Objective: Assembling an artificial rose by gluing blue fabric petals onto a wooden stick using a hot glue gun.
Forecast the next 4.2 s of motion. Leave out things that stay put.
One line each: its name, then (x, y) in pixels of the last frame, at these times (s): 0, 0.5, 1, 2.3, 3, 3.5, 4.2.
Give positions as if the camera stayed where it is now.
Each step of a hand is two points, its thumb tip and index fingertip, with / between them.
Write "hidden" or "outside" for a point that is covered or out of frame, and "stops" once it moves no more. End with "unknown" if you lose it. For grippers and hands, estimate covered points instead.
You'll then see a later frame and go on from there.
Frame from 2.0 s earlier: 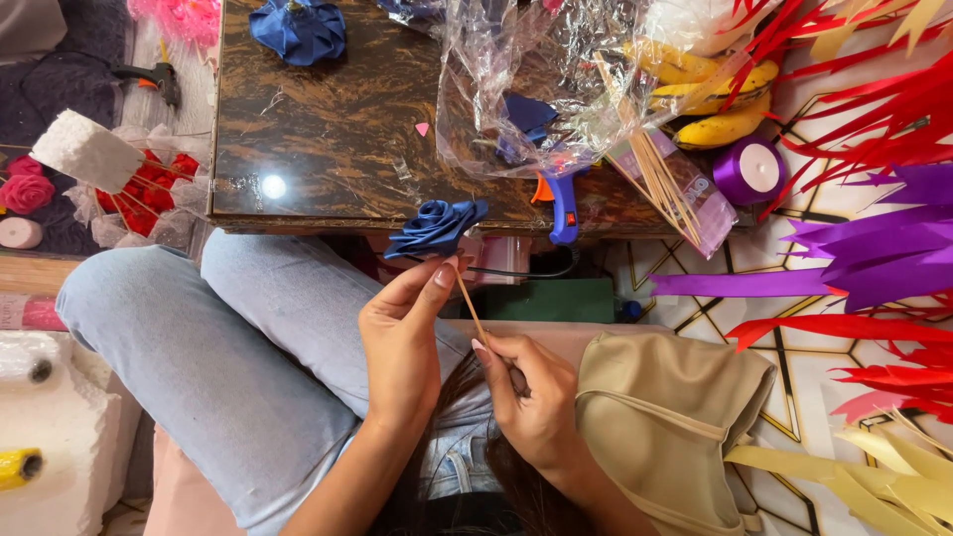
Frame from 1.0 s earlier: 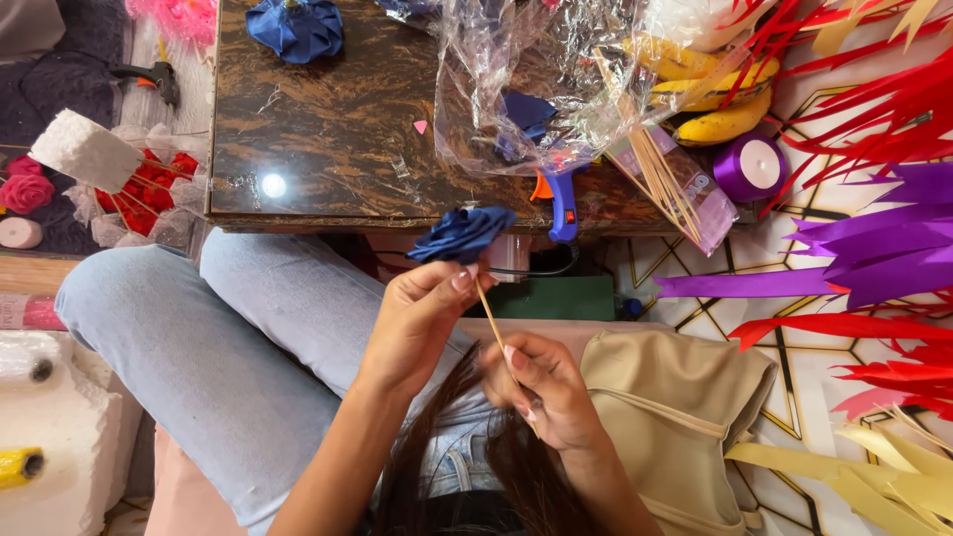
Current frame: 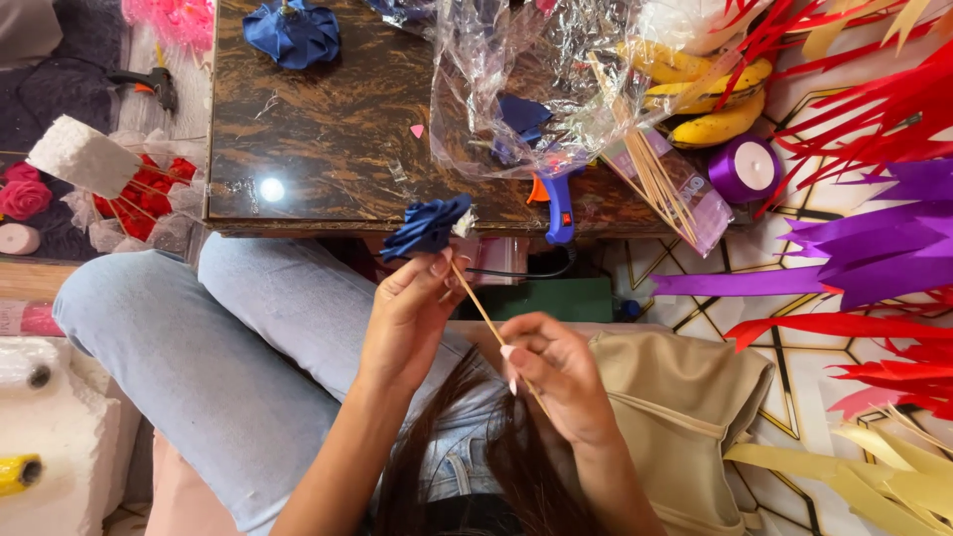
blue fabric rose on a wooden stick: (429, 231) (436, 227) (447, 203) (409, 290) (433, 304) stops
blue hot glue gun with orange trigger: (554, 186) (554, 186) (554, 186) (561, 225) (549, 260) stops
left hand: (440, 269)/(450, 264) (450, 272)/(462, 266) (522, 367)/(552, 309) (424, 225)/(413, 211) (448, 229)/(441, 212) (450, 231)/(442, 217) (444, 236)/(438, 216)
right hand: (514, 357)/(502, 343) (525, 346)/(510, 353) (577, 308)/(576, 298) (554, 255)/(572, 234) (537, 289)/(577, 258) stops

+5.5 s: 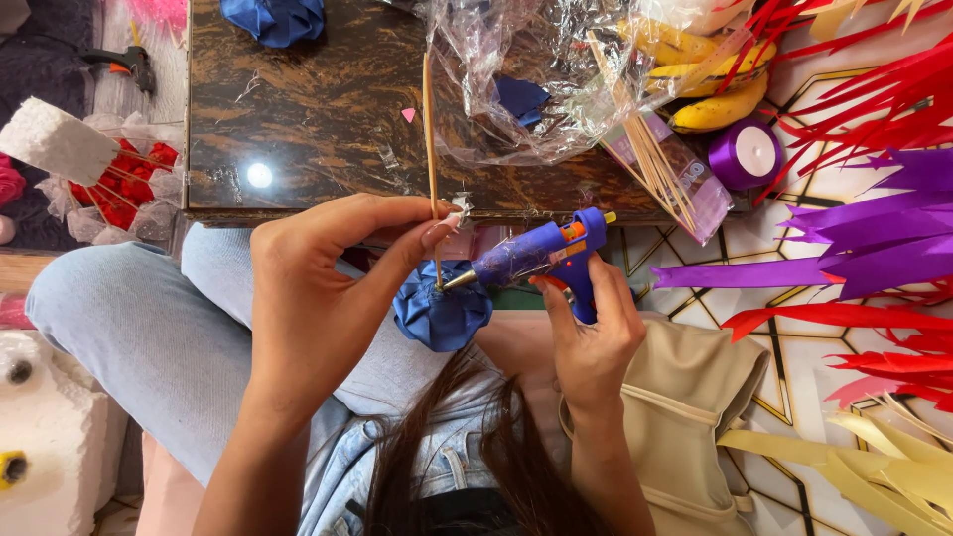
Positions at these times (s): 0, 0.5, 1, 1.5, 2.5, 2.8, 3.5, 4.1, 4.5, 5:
right hand: (538, 284)/(577, 252) (539, 283)/(576, 251) (543, 283)/(575, 251) (542, 283)/(576, 254) (532, 284)/(574, 256) (528, 286)/(568, 259) (526, 287)/(568, 264) (525, 287)/(563, 263) (530, 281)/(566, 257) (525, 285)/(558, 256)

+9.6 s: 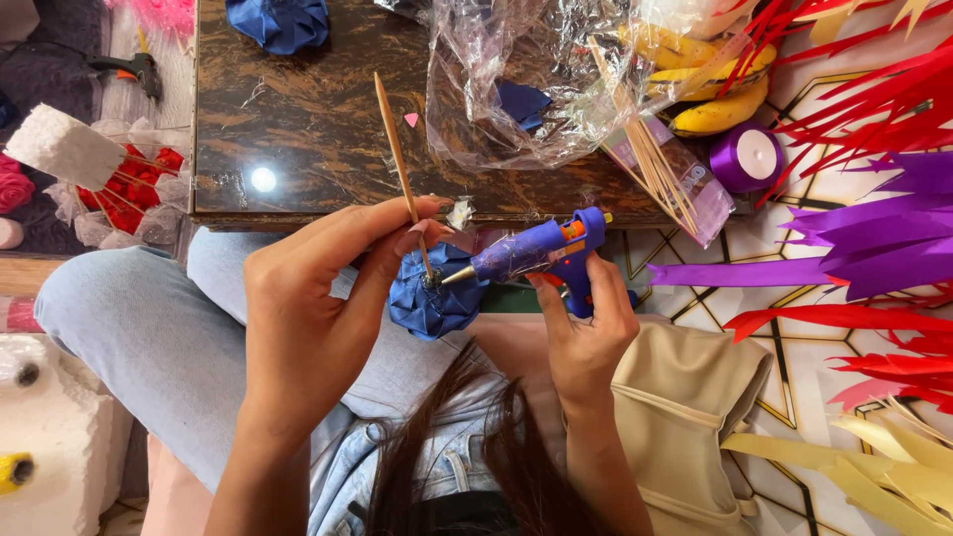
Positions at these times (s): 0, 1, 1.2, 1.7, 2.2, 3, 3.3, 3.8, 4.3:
blue fabric rose on a wooden stick: (433, 290) (435, 292) (434, 291) (417, 302) (369, 271) (287, 122) (278, 116) (261, 153) (291, 107)
blue hot glue gun with orange trigger: (545, 250) (544, 250) (548, 250) (574, 220) (570, 175) (567, 135) stops
left hand: (417, 242)/(430, 200) (420, 250)/(434, 205) (422, 252)/(435, 208) (357, 257)/(355, 221) (217, 231)/(223, 203) (117, 52)/(105, 30) (191, 39)/(177, 24) (213, 99)/(202, 82) (250, 57)/(240, 45)
right hand: (531, 278)/(566, 253) (533, 279)/(564, 253) (538, 277)/(573, 251) (549, 265)/(585, 236) (544, 203)/(584, 180) (569, 278)/(579, 261) (520, 289)/(526, 271) (517, 293)/(515, 285) (522, 292)/(518, 291)

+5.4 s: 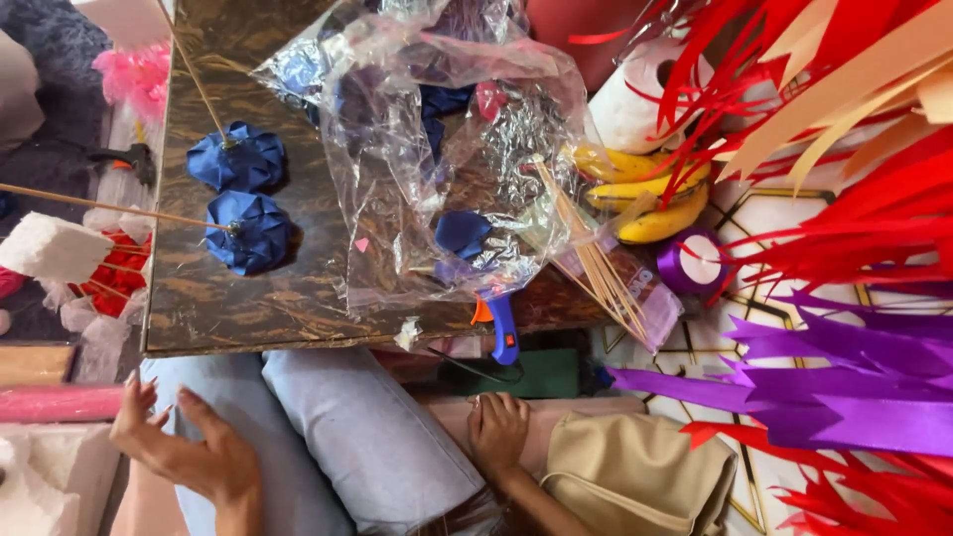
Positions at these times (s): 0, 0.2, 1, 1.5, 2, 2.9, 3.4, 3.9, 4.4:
blue fabric rose on a wooden stick: (246, 232) (246, 232) (246, 232) (246, 232) (202, 225) (201, 245) stops
left hand: (183, 391)/(135, 377) (167, 404)/(119, 395) (48, 366)/(68, 370) (135, 208)/(113, 212) (126, 199)/(118, 202) (78, 267)/outside (207, 360)/(153, 350) (229, 365)/(199, 352) (223, 362)/(198, 352)
right hand: (475, 403)/(471, 398) (472, 403)/(469, 398) (471, 402)/(469, 398) (464, 406)/(460, 401) (461, 404)/(457, 399) (458, 412)/(455, 406) (460, 411)/(455, 404) (546, 342)/(544, 328) (530, 204)/(551, 180)

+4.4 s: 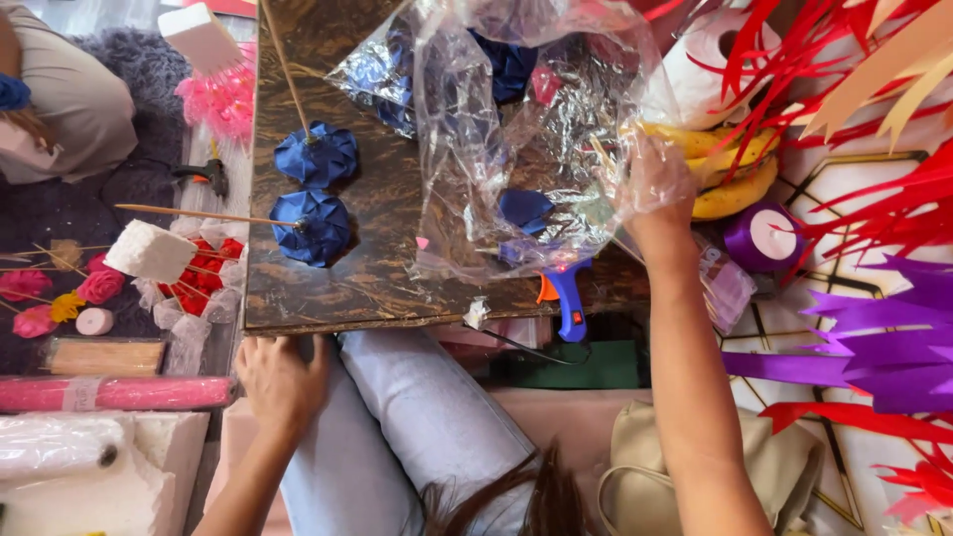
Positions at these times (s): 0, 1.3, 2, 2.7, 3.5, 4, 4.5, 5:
blue hot glue gun with orange trigger: (561, 284) (561, 284) (561, 284) (561, 284) (561, 284) (561, 284) (564, 275) (560, 311)
bare wooden stick: hidden (633, 62) (755, 329) (436, 419) (164, 480) (466, 364) (441, 381) (307, 397)
blue fabric petal: (526, 210) (526, 210) (526, 210) (526, 210) (550, 181) (523, 372) (488, 373) (349, 358)
left hand: (322, 335)/(298, 327) (318, 331)/(297, 332) (308, 353)/(300, 331) (441, 439)/(459, 418) (140, 456)/(142, 438) (509, 399)/(503, 375) (480, 393)/(479, 389) (333, 387)/(333, 378)
right hand: (608, 177)/(630, 151) outside (779, 325)/(807, 322) (528, 359)/(529, 350) (568, 210)/(577, 185) (551, 404)/(534, 354) (558, 299)/(609, 287) (579, 362)/(589, 332)

